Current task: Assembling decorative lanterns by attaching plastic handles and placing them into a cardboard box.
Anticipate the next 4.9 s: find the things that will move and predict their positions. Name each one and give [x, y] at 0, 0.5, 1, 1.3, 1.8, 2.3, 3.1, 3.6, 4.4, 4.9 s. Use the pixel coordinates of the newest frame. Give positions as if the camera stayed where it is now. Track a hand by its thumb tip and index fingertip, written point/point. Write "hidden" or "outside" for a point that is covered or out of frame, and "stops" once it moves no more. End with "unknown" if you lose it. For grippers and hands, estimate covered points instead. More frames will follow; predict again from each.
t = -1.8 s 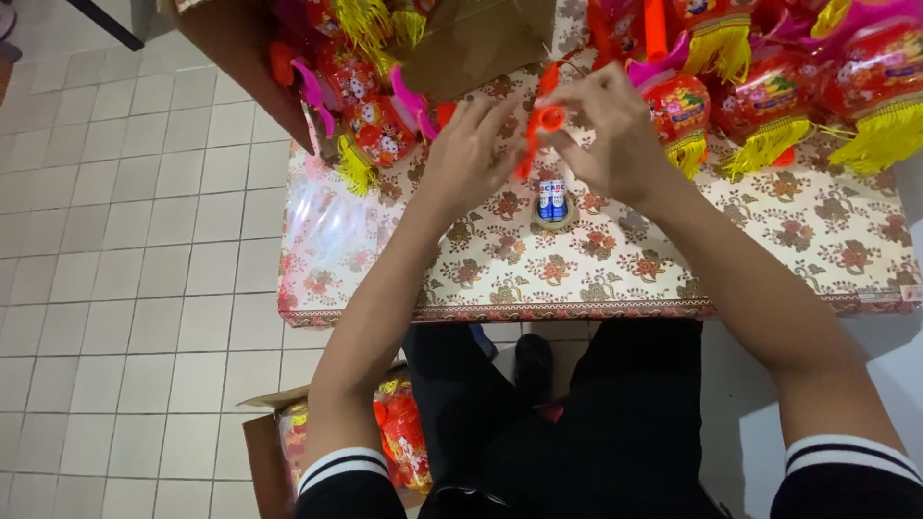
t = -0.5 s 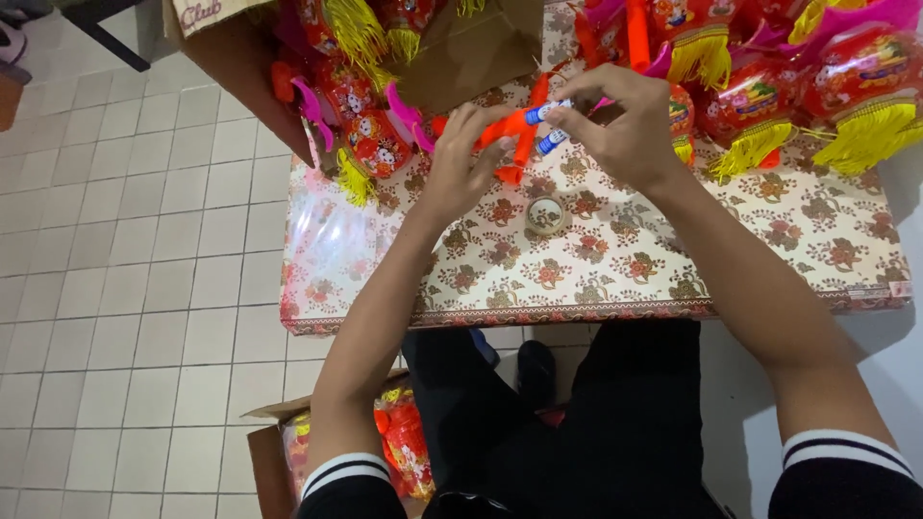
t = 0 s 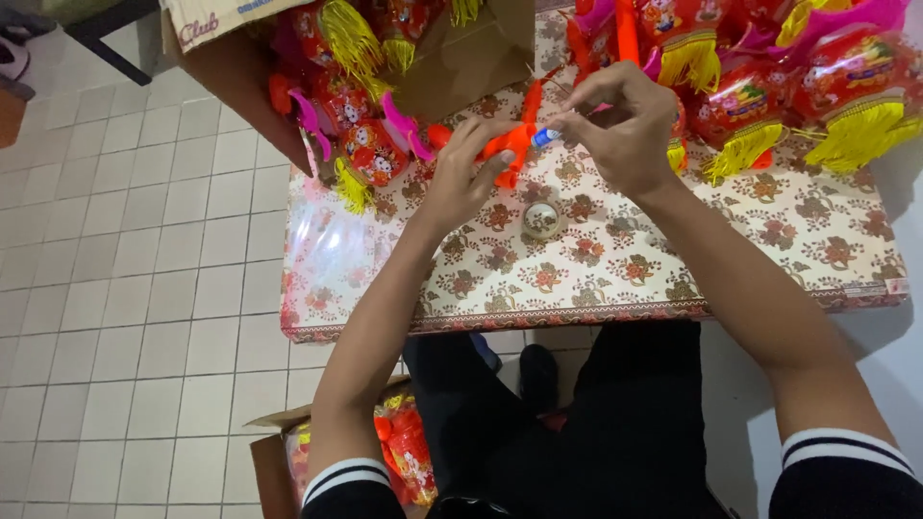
orange plastic handle tube: [508, 143] [518, 139] [566, 113] [537, 141] [522, 148] [508, 160] [531, 156] [525, 151] [514, 162] [531, 164]
blue and white battery: [547, 137] [525, 129] hidden hidden hidden hidden hidden hidden hidden hidden
left hand: [510, 150]/[519, 129] [516, 155]/[522, 137] [514, 199]/[512, 162] [507, 171]/[505, 147] [505, 161]/[507, 142] [513, 172]/[513, 153] [510, 168]/[510, 149] [505, 162]/[506, 145] [513, 172]/[512, 156] [519, 173]/[514, 160]
right hand: [549, 110]/[572, 100] [514, 152]/[522, 100] [567, 85]/[555, 82] [521, 160]/[516, 148] [512, 161]/[516, 137] [518, 157]/[526, 159] [522, 175]/[524, 137] [523, 171]/[527, 141] [525, 151]/[540, 178] [540, 149]/[552, 173]

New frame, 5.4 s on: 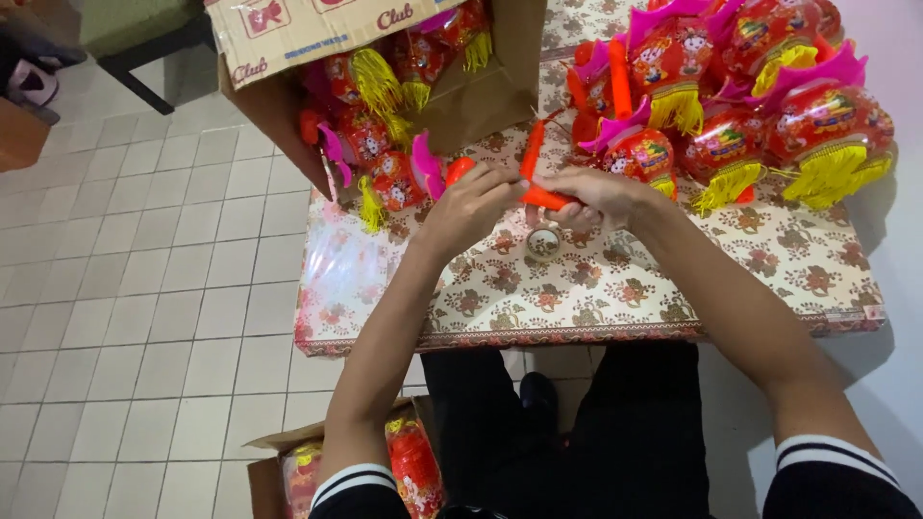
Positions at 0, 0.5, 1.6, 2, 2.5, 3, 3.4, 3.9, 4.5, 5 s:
red lantern with pink top and yellow tassel: [398, 180] [412, 159] [475, 153] [442, 149] [417, 146] [409, 171] stops
orange plastic handle tube: [548, 199] [559, 152] [568, 125] [557, 135] [542, 158] [520, 182] [527, 178] [528, 183] stops
left hand: [523, 205]/[523, 194] [428, 154]/[405, 119] [427, 144]/[446, 126] [442, 135]/[427, 117] [438, 141]/[401, 111] [523, 195]/[512, 171] [512, 187]/[504, 169] [519, 194]/[510, 176] stops
right hand: [535, 177]/[540, 217] [559, 131]/[544, 146] [580, 117]/[553, 144] [562, 131]/[550, 120] [540, 160]/[542, 153] [527, 177]/[534, 191] [524, 194]/[523, 166] [530, 196]/[535, 174] [531, 200]/[527, 178] [523, 199]/[524, 178]

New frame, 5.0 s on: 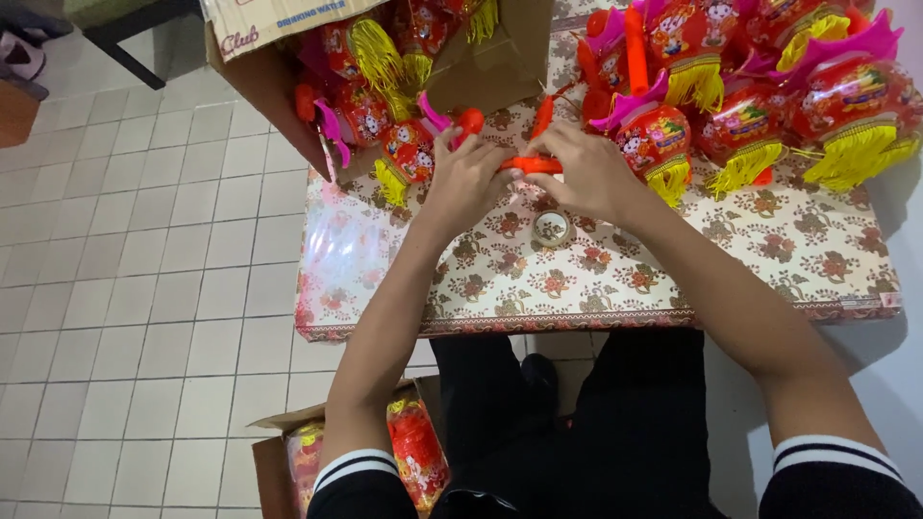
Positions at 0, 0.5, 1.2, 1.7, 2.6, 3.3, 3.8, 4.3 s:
orange plastic handle tube: [535, 166] [531, 164] [530, 164] [535, 165] [573, 222] [588, 216] [574, 227] [591, 211]
left hand: [520, 175]/[513, 158] [522, 167]/[504, 169] [520, 164]/[507, 159] [504, 153]/[494, 172] [514, 162]/[507, 161] [515, 165]/[510, 163] stops
right hand: [529, 179]/[530, 158] [518, 175]/[518, 151] [524, 179]/[525, 156] [528, 172]/[536, 162] [565, 235]/[552, 225] [582, 230]/[578, 219] [568, 235]/[565, 222] [550, 234]/[549, 237]

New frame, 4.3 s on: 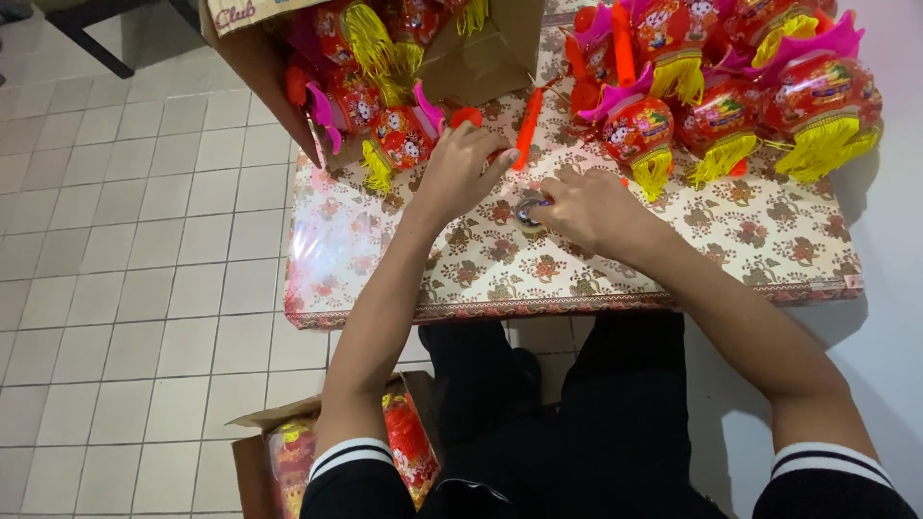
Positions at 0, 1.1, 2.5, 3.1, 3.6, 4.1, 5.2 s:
red lantern with pink top and yellow tassel: [401, 137] [401, 137] [401, 137] [401, 137] [401, 137] [411, 125] [497, 121]
orange plastic handle tube: [584, 196] [526, 154] [531, 150] [542, 151] [538, 155] [554, 128] [569, 130]
left hand: [515, 153]/[507, 153] [527, 162]/[526, 146] [528, 157]/[530, 139] [524, 154]/[519, 142] [533, 163]/[532, 142] [423, 137]/[411, 86] [499, 130]/[474, 87]
right hand: [544, 218]/[542, 222] [530, 160]/[531, 144] [546, 151]/[548, 144] [532, 165]/[541, 140] [549, 142]/[538, 146] [552, 136]/[553, 137] [548, 136]/[549, 107]

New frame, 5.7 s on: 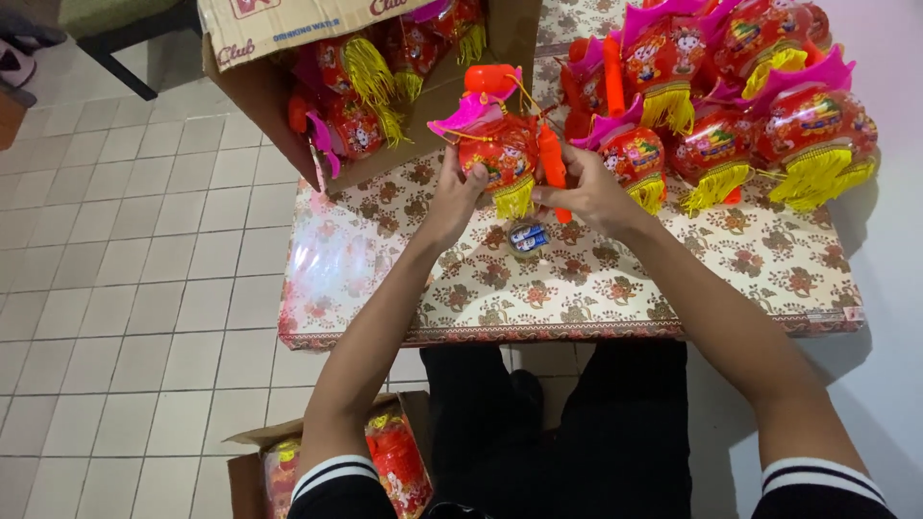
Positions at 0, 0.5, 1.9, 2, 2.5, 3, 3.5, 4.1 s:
red lantern with pink top and yellow tassel: [496, 151] [460, 140] [460, 131] [463, 133] [465, 134] [497, 149] [501, 150] [497, 142]
orange plastic handle tube: [552, 167] [539, 132] hidden hidden hidden hidden [489, 204] hidden
left hand: [477, 171]/[469, 131] [442, 156]/[455, 126] [441, 158]/[440, 117] [450, 168]/[444, 126] [458, 169]/[451, 126] [483, 193]/[480, 133] [501, 188]/[490, 142] [513, 182]/[495, 145]
right hand: [529, 197]/[534, 178] [543, 160]/[540, 156] [524, 188]/[519, 180] [514, 200]/[512, 191] [521, 187]/[520, 182] [535, 186]/[531, 169] [533, 197]/[535, 153] [524, 202]/[517, 180]

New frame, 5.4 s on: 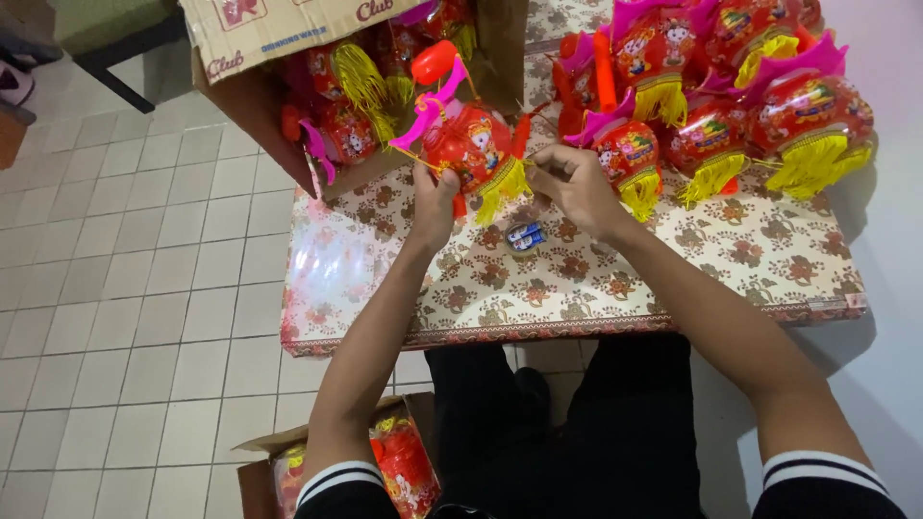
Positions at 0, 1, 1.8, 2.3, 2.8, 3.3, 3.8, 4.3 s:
red lantern with pink top and yellow tassel: [467, 144] [494, 170] [465, 147] [501, 128] [675, 67] [744, 69] [741, 60] [734, 82]
orange plastic handle tube: [459, 203] [545, 158] [552, 159] [568, 132] [737, 70] [814, 66] hidden hidden
left hand: [451, 174]/[450, 145] [468, 186]/[482, 139] [423, 149]/[429, 121] [461, 131]/[459, 103] [679, 88]/[626, 45] [765, 99]/[701, 44] [739, 98]/[681, 38] [699, 124]/[685, 77]
right hand: [525, 174]/[525, 173] [557, 140]/[546, 134] [541, 158]/[531, 155] [563, 128]/[582, 82] [722, 96]/[743, 52] [796, 92]/[816, 46] [758, 90]/[811, 30] [749, 115]/[767, 68]

